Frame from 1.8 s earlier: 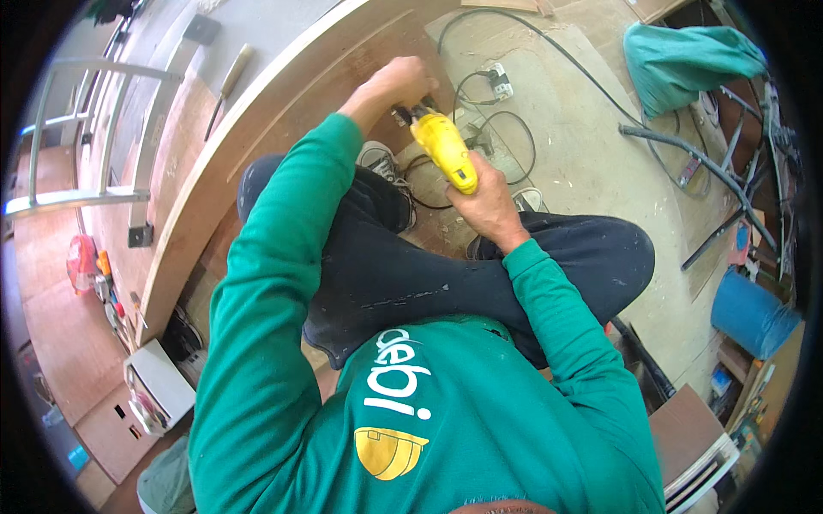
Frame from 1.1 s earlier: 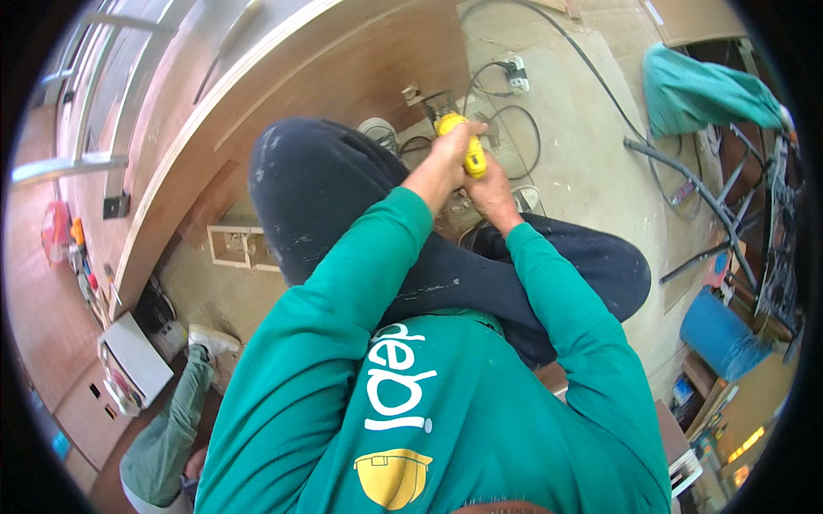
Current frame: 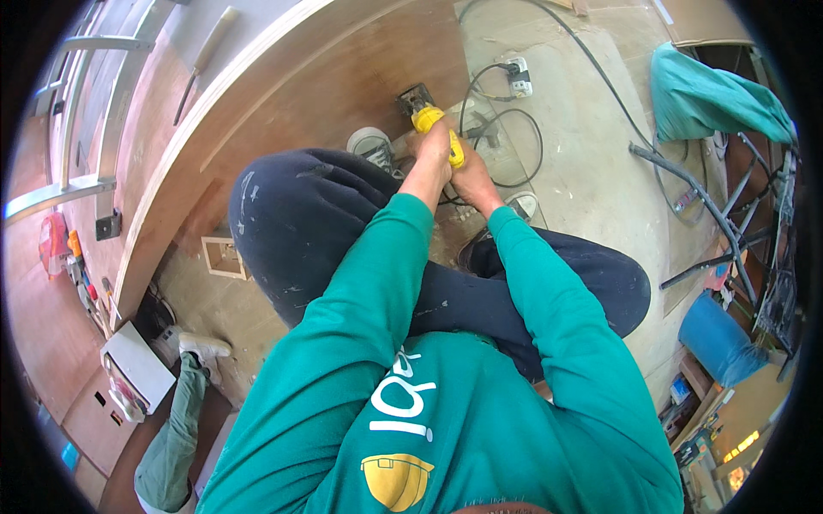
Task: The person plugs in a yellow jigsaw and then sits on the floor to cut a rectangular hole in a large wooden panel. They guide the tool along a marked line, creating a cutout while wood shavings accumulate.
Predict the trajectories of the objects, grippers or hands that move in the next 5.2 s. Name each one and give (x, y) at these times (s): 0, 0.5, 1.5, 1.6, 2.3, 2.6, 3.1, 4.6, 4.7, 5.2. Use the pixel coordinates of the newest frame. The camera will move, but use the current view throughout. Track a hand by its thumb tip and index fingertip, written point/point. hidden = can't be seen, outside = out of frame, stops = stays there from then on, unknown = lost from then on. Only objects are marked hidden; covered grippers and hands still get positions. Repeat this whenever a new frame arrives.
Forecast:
left hand: (448, 120)/(440, 122) (458, 125)/(453, 124) (447, 125)/(440, 125) (446, 125)/(439, 125) (453, 126)/(443, 125) (449, 125)/(436, 125) (450, 122)/(435, 122) (446, 123)/(423, 122) stops

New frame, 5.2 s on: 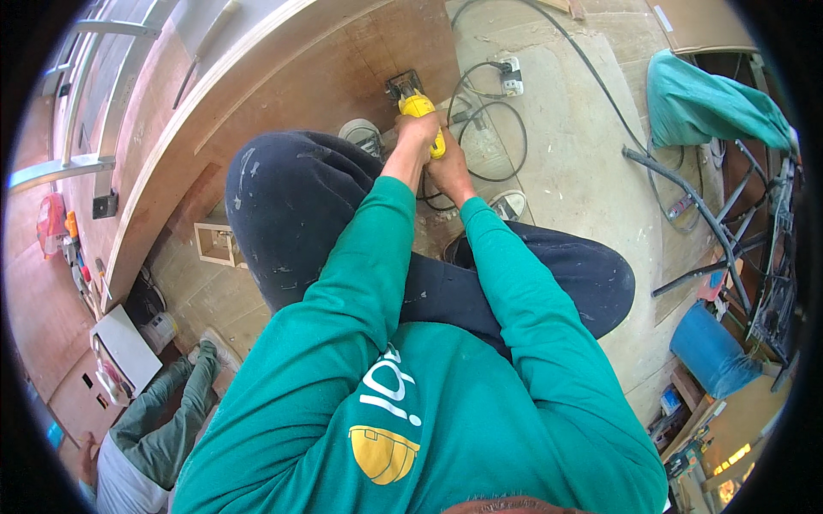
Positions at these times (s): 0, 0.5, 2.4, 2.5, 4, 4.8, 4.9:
yellow jigsaw: (418, 111) (417, 109) (415, 104) (414, 106) (417, 110) (489, 126) (496, 128)
left hand: (438, 119)/(419, 118) (436, 118)/(420, 117) (436, 109)/(425, 109) (436, 109)/(425, 109) (437, 115)/(430, 115) (515, 147)/(476, 139) (522, 150)/(483, 141)
right hand: (421, 148)/(429, 129) (420, 146)/(429, 128) (421, 142)/(426, 123) (420, 144)/(425, 125) (421, 147)/(427, 130) (482, 179)/(495, 157) (488, 182)/(501, 160)

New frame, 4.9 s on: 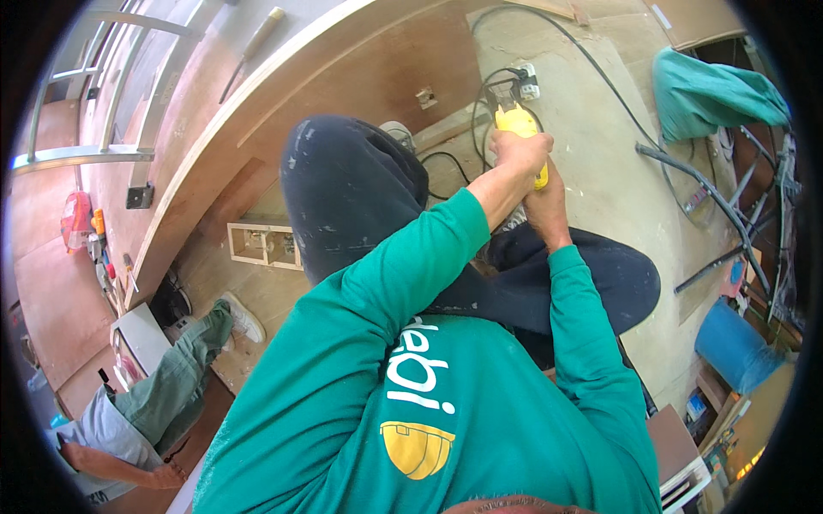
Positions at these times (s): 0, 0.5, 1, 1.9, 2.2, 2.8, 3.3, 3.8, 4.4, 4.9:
yellow jigsaw: (518, 125) (632, 141) (648, 204) (644, 200) (634, 194) (641, 178) (635, 166) (638, 140) (647, 147) (547, 147)
plywood panel with small cutout: (350, 80) (350, 80) (370, 79) (396, 86) (388, 88) (395, 73) (396, 105) (406, 97) (406, 97) (394, 101)
hammer with wooden handle: hidden (481, 135) (481, 135) (481, 135) (481, 135) (481, 135) (481, 135) (481, 135) (518, 117) (555, 116)
left hand: (543, 144)/(508, 139) (465, 46)/(459, 32) (438, 35)/(463, 11) (382, 95)/(377, 56) (346, 88)/(330, 81) (359, 56)/(345, 41) (341, 84)/(332, 68) (411, 143)/(403, 126) (500, 145)/(494, 132) (398, 49)/(398, 28)
right hand: (514, 172)/(525, 153) (624, 154)/(626, 145) (686, 167)/(686, 159) (681, 160)/(679, 151) (674, 152)/(671, 149) (670, 156)/(668, 152) (657, 150)/(655, 147) (627, 147)/(631, 136) (644, 177)/(656, 156) (541, 176)/(544, 163)

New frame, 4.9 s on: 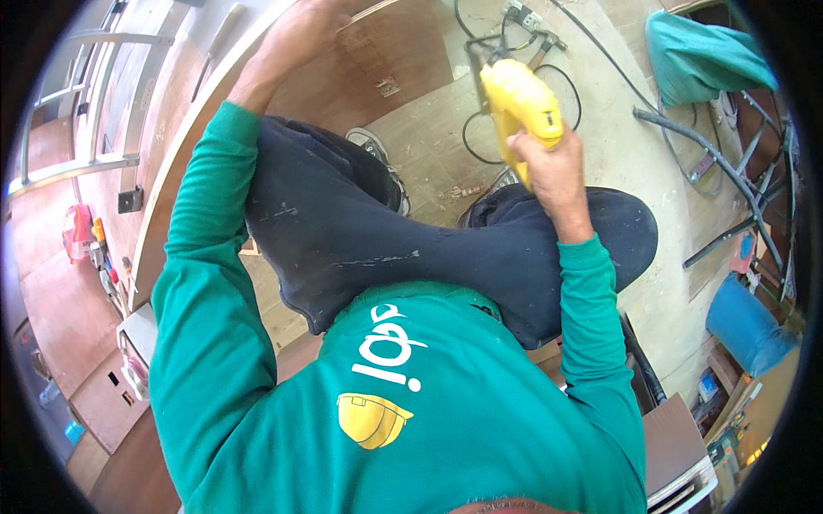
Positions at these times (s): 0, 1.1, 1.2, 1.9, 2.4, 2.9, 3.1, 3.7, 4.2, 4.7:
yellow jigsaw: (519, 105) (460, 150) (463, 152) (459, 155) (445, 146) (434, 124) (430, 115) (414, 126) (419, 116) (409, 116)
plywood panel with small cutout: (345, 77) (336, 79) (336, 78) (336, 72) (330, 49) (357, 53) (381, 44) (361, 44) (329, 31) (324, 39)
left hand: (353, 26)/(352, 6) (247, 122)/(242, 103) (246, 128)/(231, 109) (254, 137)/(259, 126) outside outside outside (318, 20)/outside outside outside
right hand: (516, 138)/(519, 124) (477, 180)/(473, 164) (479, 181)/(476, 165) (480, 186)/(478, 171) (468, 179)/(467, 162) (442, 150)/(443, 130) (434, 150)/(440, 132) (427, 158)/(432, 142) (426, 149)/(427, 131) (410, 150)/(417, 134)

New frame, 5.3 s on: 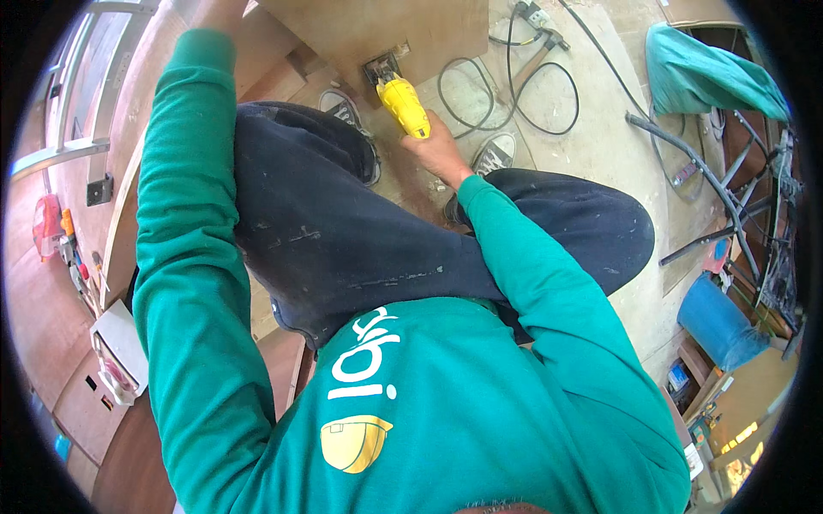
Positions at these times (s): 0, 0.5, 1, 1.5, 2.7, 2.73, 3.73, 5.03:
plywood panel with small cutout: (379, 28) (379, 28) (378, 25) (373, 13) (376, 13) (377, 12) (375, 11) outside

